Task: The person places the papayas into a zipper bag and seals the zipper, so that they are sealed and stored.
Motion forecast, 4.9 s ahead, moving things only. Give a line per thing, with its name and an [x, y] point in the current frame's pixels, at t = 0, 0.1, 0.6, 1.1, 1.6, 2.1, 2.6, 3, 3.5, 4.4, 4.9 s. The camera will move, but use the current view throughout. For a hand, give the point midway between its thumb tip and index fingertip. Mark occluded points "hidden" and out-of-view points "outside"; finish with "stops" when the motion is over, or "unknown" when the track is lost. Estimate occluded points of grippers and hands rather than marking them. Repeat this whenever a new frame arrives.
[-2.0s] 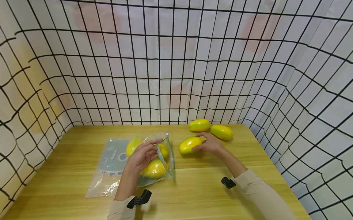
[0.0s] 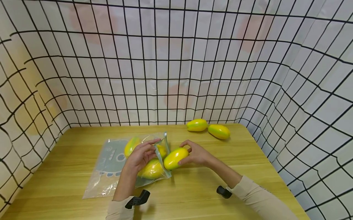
yellow-green papaya: [176, 158] [176, 158] [174, 159] [172, 160] [170, 160] [167, 161] [165, 161] [163, 163] [160, 165] [153, 169] [150, 169]
yellow-green papaya: [151, 169] [151, 169] [149, 170] [147, 171] [146, 172] [144, 173] [142, 174] [140, 174] [132, 174] [125, 172] [123, 170]
right hand: [182, 155] [181, 155] [179, 156] [177, 156] [175, 157] [173, 158] [172, 157] [172, 157] [169, 159] [165, 164] [164, 165]

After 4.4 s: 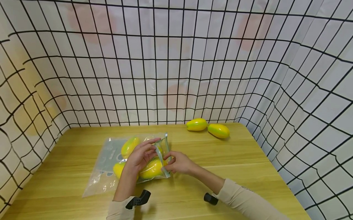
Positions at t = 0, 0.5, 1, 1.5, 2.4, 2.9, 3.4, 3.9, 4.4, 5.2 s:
right hand: [165, 164] [164, 165] [171, 157] [188, 142] [217, 131] [226, 128] stops

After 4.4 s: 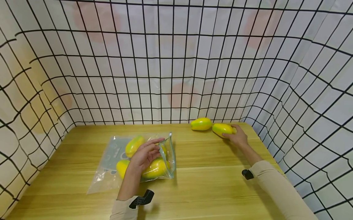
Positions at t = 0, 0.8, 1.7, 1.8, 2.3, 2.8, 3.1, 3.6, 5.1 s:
yellow-green papaya: [223, 130] [224, 130] [222, 132] [220, 132] [208, 135] [198, 137] [192, 140] [185, 144] [179, 150]
right hand: [230, 129] [230, 129] [228, 131] [226, 132] [214, 134] [204, 136] [198, 138] [191, 143] [184, 148]

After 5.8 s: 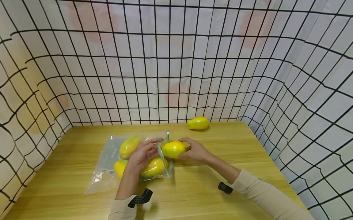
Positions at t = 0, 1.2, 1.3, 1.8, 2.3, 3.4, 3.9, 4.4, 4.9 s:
yellow-green papaya: [174, 150] [170, 149] [169, 149] [167, 150] [165, 150] [162, 150] stops
yellow-green papaya: [129, 147] [124, 148] [124, 148] [123, 148] [123, 148] [120, 148] [118, 149] stops
yellow-green papaya: hidden [142, 146] [141, 146] [140, 145] [139, 146] [136, 146] [134, 146] stops
right hand: [181, 148] [175, 148] [175, 148] [173, 148] [172, 148] [170, 149] [168, 149] [167, 150] [171, 147]

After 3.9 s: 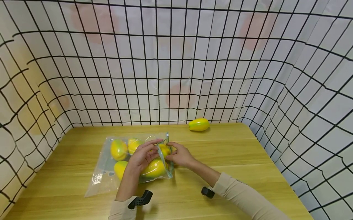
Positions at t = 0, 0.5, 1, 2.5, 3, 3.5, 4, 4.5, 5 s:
right hand: [169, 150] [167, 151] [172, 149] [205, 121] [205, 120] [204, 119] [203, 121] stops

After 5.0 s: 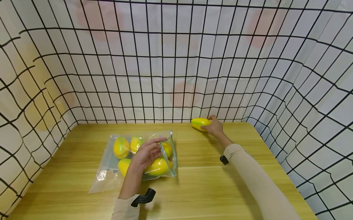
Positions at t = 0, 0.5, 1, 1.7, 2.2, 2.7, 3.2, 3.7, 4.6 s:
yellow-green papaya: [201, 124] [201, 124] [201, 125] [200, 124] [198, 126] [193, 130] [189, 136] [187, 147] [184, 158]
right hand: [207, 122] [207, 122] [207, 122] [206, 123] [204, 125] [199, 129] [195, 135] [194, 144] [191, 155]

